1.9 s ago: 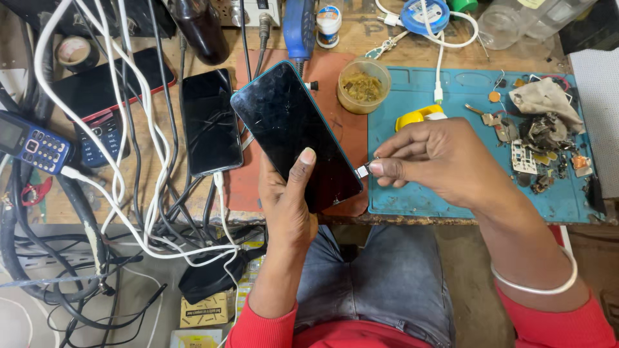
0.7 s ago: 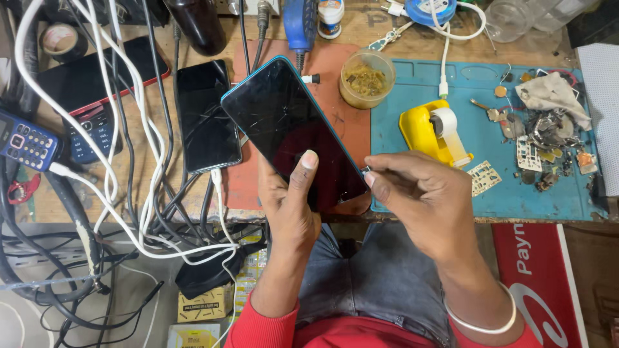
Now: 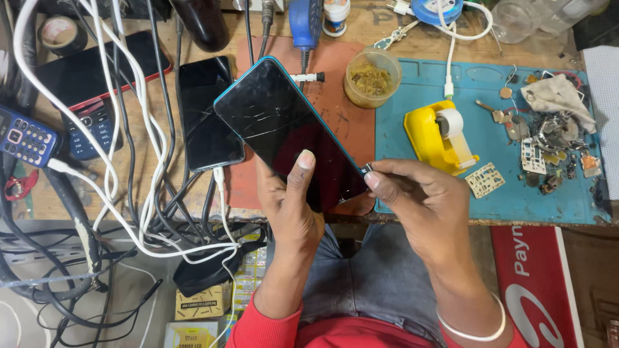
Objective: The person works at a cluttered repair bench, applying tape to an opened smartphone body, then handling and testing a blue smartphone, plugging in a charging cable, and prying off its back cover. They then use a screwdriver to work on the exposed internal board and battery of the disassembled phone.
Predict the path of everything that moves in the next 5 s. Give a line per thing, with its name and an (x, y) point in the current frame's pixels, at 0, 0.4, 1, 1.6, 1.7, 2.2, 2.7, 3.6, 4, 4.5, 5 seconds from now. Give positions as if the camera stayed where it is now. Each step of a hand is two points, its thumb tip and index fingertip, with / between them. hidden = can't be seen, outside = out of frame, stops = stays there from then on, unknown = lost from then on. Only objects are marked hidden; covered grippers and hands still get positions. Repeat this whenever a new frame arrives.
blue smartphone with cracked screen: (289, 132) (287, 132) (347, 144) (339, 171) (337, 170) (335, 158) (336, 163) stops
left hand: (309, 157)/(280, 122) (302, 152)/(279, 123) (257, 168)/(328, 139) (290, 153)/(366, 139) (285, 153)/(360, 137) (284, 146)/(356, 129) (285, 147)/(361, 136) (291, 149)/(360, 139) (289, 152)/(358, 138) (293, 153)/(364, 149) (290, 152)/(338, 141)
right hand: (374, 180)/(375, 164) (362, 202)/(368, 169) (420, 149)/(455, 118) (438, 195)/(458, 175) (433, 215)/(448, 199) (413, 240)/(423, 233) (345, 253)/(364, 229) (346, 247)/(366, 164) (361, 251)/(390, 155) (383, 231)/(391, 128) (351, 291)/(345, 206)

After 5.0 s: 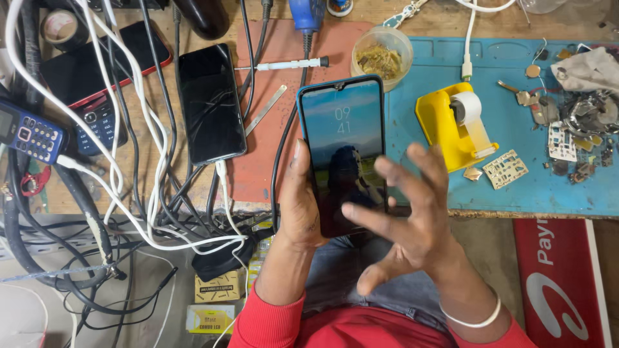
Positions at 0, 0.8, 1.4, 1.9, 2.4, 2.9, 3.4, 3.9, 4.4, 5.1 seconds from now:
blue smartphone with cracked screen: (343, 156) (344, 154) (341, 153) (341, 153) (340, 156) (333, 157) (321, 144) (319, 153) stops
left hand: (294, 143)/(344, 130) (297, 147)/(356, 136) (293, 142)/(351, 127) (291, 141)/(354, 127) (293, 145)/(332, 125) (284, 141)/(346, 129) (267, 130)/(334, 120) (265, 142)/(335, 128) (266, 142)/(327, 127) (264, 145)/(333, 130)
right hand: (356, 288)/(350, 199) (348, 284)/(347, 196) (363, 272)/(368, 195) (375, 284)/(372, 198) (355, 295)/(352, 206) (378, 266)/(389, 187) (381, 265)/(389, 194) (396, 278)/(393, 208) (395, 273)/(393, 208) (393, 274)/(393, 207)

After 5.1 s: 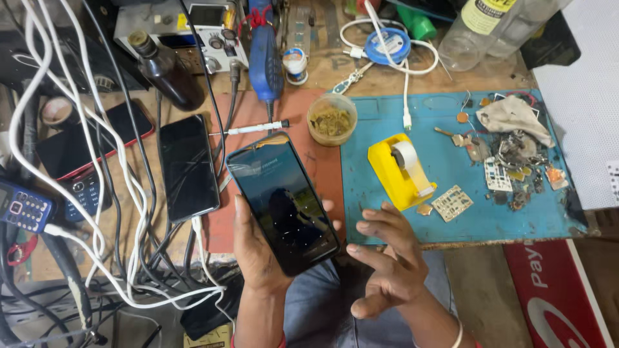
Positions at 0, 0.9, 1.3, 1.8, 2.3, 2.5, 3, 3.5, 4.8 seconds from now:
blue smartphone with cracked screen: (283, 204) (284, 203) (286, 204) (290, 203) (384, 241) (400, 251) (356, 252) (335, 248) (295, 178)
blue keypad phone with silver keys: (19, 208) (19, 208) (19, 208) (19, 208) (19, 208) (19, 208) (19, 208) (19, 208) outside
white charging cable: (106, 276) (106, 276) (106, 276) (106, 276) (106, 276) (106, 276) (106, 276) (106, 276) (146, 341)
left hand: (234, 200)/(295, 181) (233, 200)/(296, 180) (236, 198)/(303, 180) (239, 203)/(304, 184) (335, 240)/(398, 211) (356, 245)/(414, 223) (309, 245)/(363, 222) (286, 255)/(331, 247) (73, 228)/outside
right hand: (356, 312)/(354, 247) outside outside/(400, 342) (333, 302)/(328, 278) (273, 270)/(266, 253) (241, 273)/(238, 259) (282, 247)/(281, 242) (369, 284)/(348, 251) (295, 190)/(308, 152)

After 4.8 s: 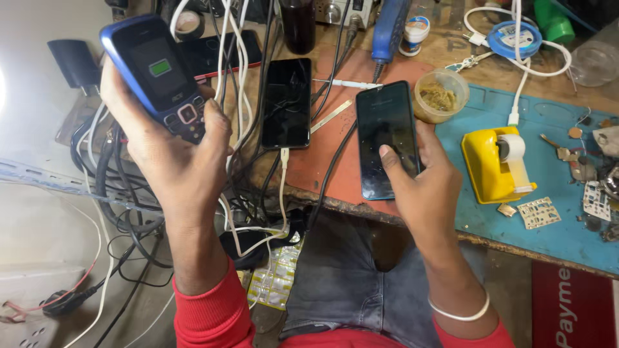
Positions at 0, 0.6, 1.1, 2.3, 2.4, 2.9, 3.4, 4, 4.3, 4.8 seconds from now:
blue keypad phone with silver keys: (160, 82) (192, 83) (299, 135) hidden hidden hidden hidden hidden hidden hidden
white charging cable: (234, 232) (260, 230) (319, 260) (351, 197) (350, 200) (355, 223) (370, 232) (367, 232) (333, 256) (391, 260)
left hand: (201, 117)/(127, 68) (236, 115)/(156, 65) (311, 142)/(271, 105) (378, 247)/(381, 221) (371, 251)/(373, 231) (372, 278)/(369, 259) (401, 299)/(396, 273) (394, 301)/(389, 281) (417, 315)/(404, 303) (422, 153)/(377, 105)
right hand: (385, 151)/(409, 119) (380, 155)/(415, 139) (345, 209)/(338, 200) (598, 288)/outside unknown

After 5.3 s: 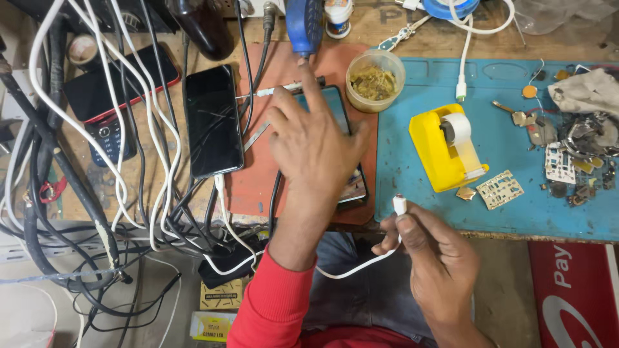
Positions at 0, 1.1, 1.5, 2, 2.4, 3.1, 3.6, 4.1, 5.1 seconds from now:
blue smartphone with cracked screen: (334, 135) (327, 167) (336, 177) (339, 177) (331, 168) (336, 181) (367, 139) (329, 160) (333, 178)
white charging cable: (360, 268) (337, 297) (335, 295) (334, 290) (338, 292) (343, 313) (340, 290) (331, 282) (329, 292)
left hand: (365, 126)/(298, 61) (333, 237)/(386, 191) (354, 232)/(384, 183) (352, 232)/(386, 179) (358, 234)/(391, 184) (364, 261)/(401, 213) (305, 203)/(257, 122) (268, 142)/(352, 124) (279, 151)/(350, 139)
right hand: (407, 226)/(399, 206) (384, 249)/(395, 236) (384, 249)/(396, 233) (374, 239)/(387, 225) (382, 243)/(393, 229) (412, 233)/(392, 209) (421, 215)/(395, 202) (403, 220)/(388, 202) (417, 226)/(419, 217)

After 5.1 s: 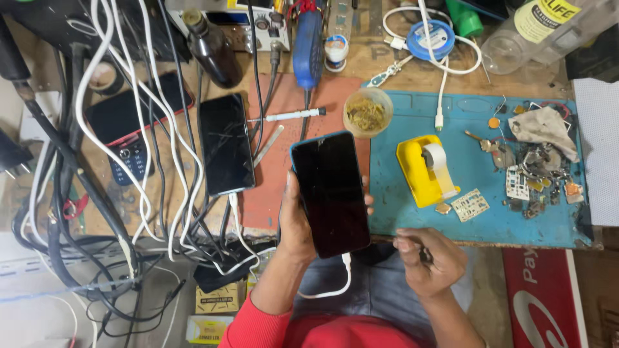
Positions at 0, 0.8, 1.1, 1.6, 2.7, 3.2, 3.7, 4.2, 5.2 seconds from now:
blue smartphone with cracked screen: (331, 194) (330, 193) (325, 192) (327, 190) (166, 215) (93, 136) (133, 129) stops
white charging cable: (327, 294) (322, 296) (326, 294) (332, 296) (226, 325) (159, 260) (167, 259) stops
yellow tape dispenser: (427, 170) (427, 170) (427, 170) (427, 170) (427, 170) (427, 170) (427, 170) (427, 170) (435, 140)
left hand: (285, 173)/(345, 162) (285, 170)/(348, 162) (280, 173)/(344, 161) (279, 172)/(339, 156) (159, 207)/(148, 180) (98, 121)/(67, 100) (62, 151)/(51, 144) (285, 226)/(282, 214) (331, 221)/(314, 196)

